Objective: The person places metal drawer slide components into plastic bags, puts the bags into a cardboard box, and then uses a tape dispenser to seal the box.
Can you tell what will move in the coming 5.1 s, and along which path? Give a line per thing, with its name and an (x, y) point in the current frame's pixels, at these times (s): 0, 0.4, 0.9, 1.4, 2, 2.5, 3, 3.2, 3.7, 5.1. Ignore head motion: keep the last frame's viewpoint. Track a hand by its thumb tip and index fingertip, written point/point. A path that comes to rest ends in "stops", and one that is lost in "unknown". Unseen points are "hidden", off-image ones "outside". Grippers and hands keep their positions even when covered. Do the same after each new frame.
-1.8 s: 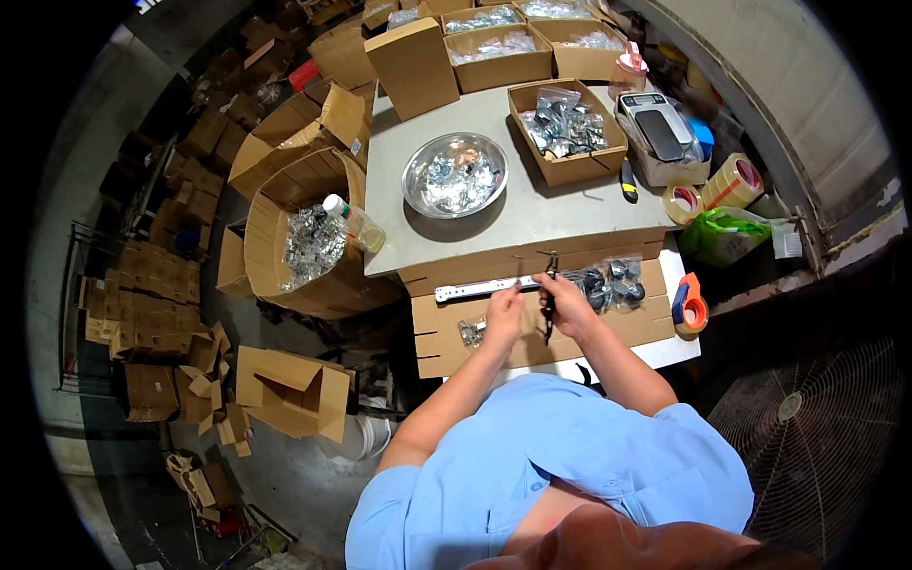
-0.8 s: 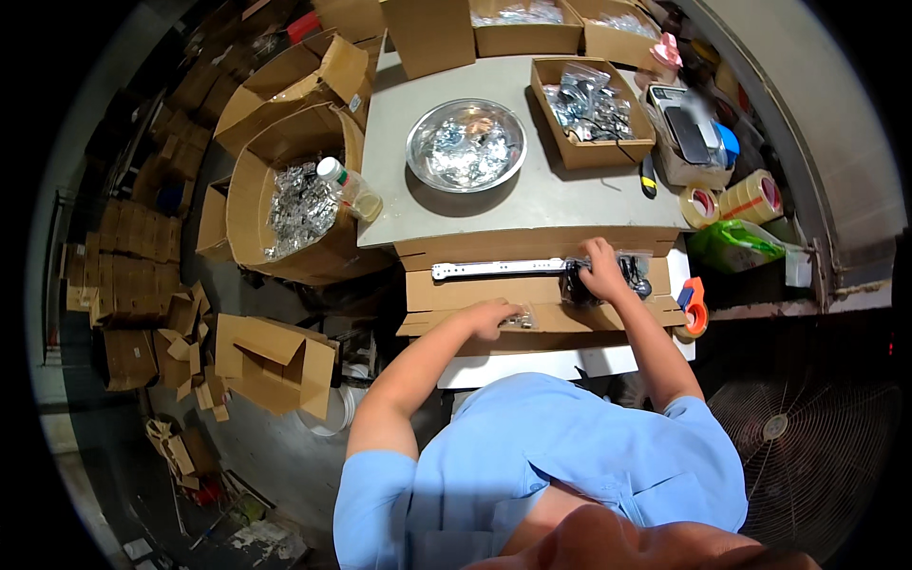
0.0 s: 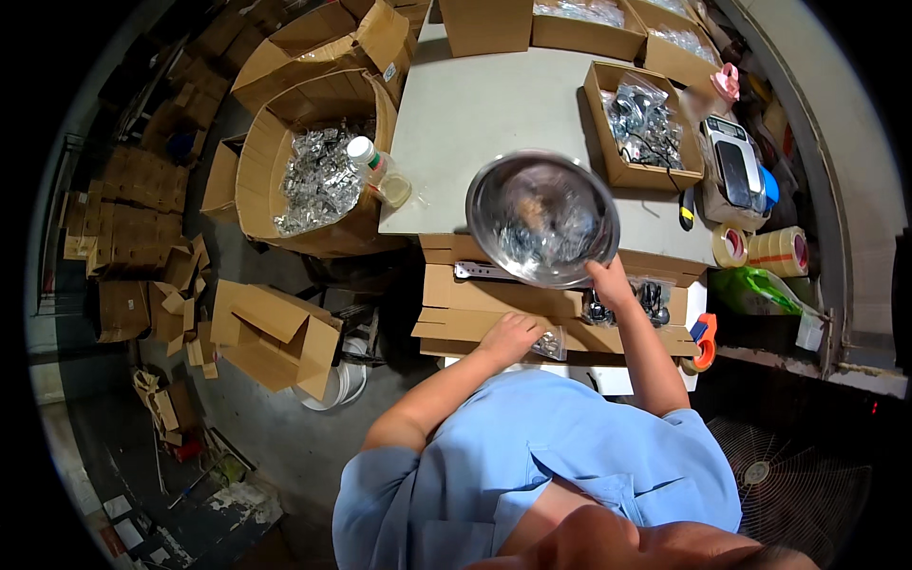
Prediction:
stainless steel bowl: (543, 219) (542, 267) (576, 263) (557, 159) stops
long folding cardboard box: (553, 311) (560, 316) (559, 325) (562, 322) (563, 320) (568, 307) (568, 291) (573, 296) (573, 304) (562, 301)
orange and blue tape dispenser: (701, 343) (701, 343) (701, 343) (701, 343) (701, 343) (701, 343) (701, 343) (701, 343) (704, 343) (617, 389)
bunch of clear hardware bags: (544, 228) (526, 295) (520, 300) (514, 298) (509, 305) (533, 294) hidden hidden hidden hidden
left hand: (528, 343)/(540, 332) (527, 339)/(538, 320) (527, 344)/(509, 309) (561, 322)/(567, 291) (552, 349)/(564, 303) (528, 316)/(545, 252) (534, 299)/(535, 270) (543, 320)/(552, 274) (606, 332)/(623, 304) (614, 328)/(635, 300)
right hand: (583, 263)/(581, 243) (599, 301)/(598, 258) (635, 277)/(636, 247) (601, 196)/(601, 193) (623, 280)/(619, 256) (616, 296)/(634, 258) (612, 306)/(621, 292) (611, 300)/(623, 286) (686, 351)/(698, 340) (624, 377)/(626, 368)

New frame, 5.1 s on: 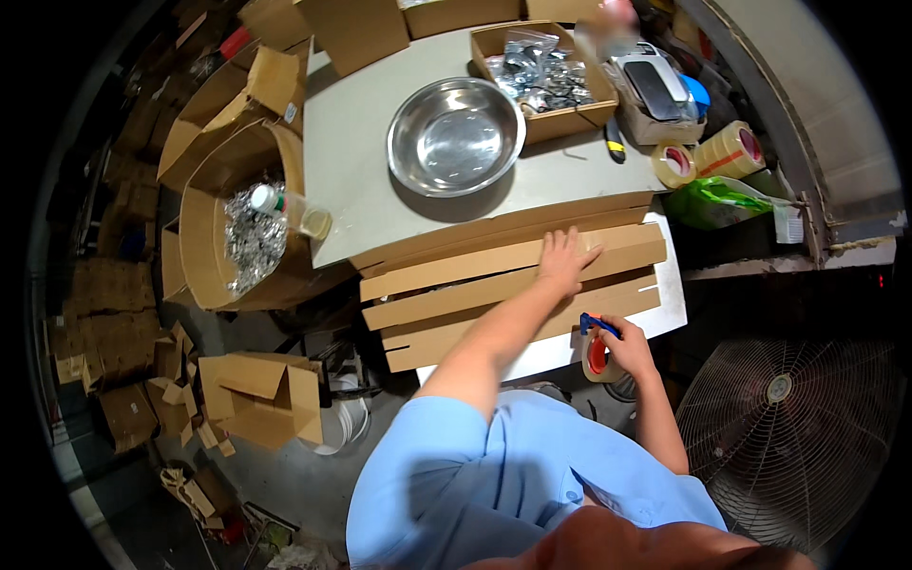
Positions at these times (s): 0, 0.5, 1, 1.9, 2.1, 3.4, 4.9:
long folding cardboard box: (516, 275) (512, 271) (507, 275) (515, 272) (512, 288) (481, 302) (504, 293)
orange and blue tape dispenser: (598, 346) (460, 280) (487, 334) (577, 265) (577, 265) (577, 265) (472, 303)
left hand: (579, 285)/(591, 250) (445, 311)/(451, 282) (458, 311)/(458, 276) (472, 312)/(451, 260) (473, 335)/(440, 293) (413, 319)/(404, 325) (396, 320)/(405, 320)
right hand: (602, 332)/(603, 321) (457, 263)/(464, 254) (484, 315)/(485, 315) (475, 261)/(477, 254) (467, 291)/(472, 275) (392, 313)/(396, 303) (488, 318)/(455, 303)

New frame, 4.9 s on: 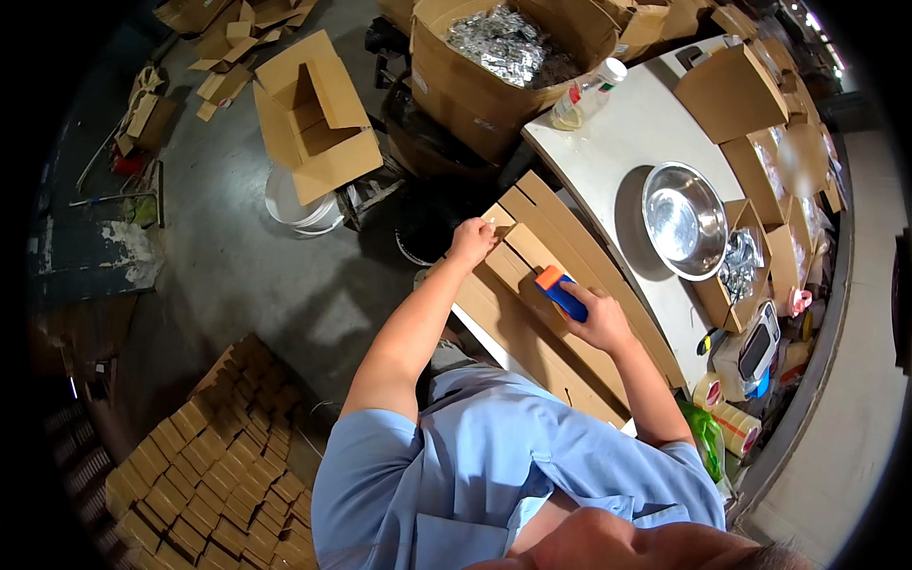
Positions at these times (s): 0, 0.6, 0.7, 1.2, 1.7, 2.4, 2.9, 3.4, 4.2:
long folding cardboard box: (567, 313) (563, 318) (571, 318) (577, 333) (583, 337) (586, 364) (567, 354) (573, 360) (581, 355)
orange and blue tape dispenser: (564, 295) (548, 285) (549, 284) (550, 300) (624, 377) (588, 376) (588, 376) (589, 379) (615, 407)
left hand: (491, 225)/(493, 233) (511, 253)/(499, 214) (513, 273)/(508, 214) (491, 287)/(532, 241) (547, 338)/(592, 311) (609, 399)/(632, 396) (594, 392)/(605, 378) (598, 396)/(602, 391) (597, 414)/(604, 402)
right hand: (569, 318)/(564, 282) (563, 308)/(553, 279) (564, 305)/(555, 278) (570, 331)/(564, 306) (638, 392)/(652, 366) (594, 394)/(606, 407) (579, 393)/(580, 401) (612, 392)/(618, 385) (624, 409)/(627, 416)

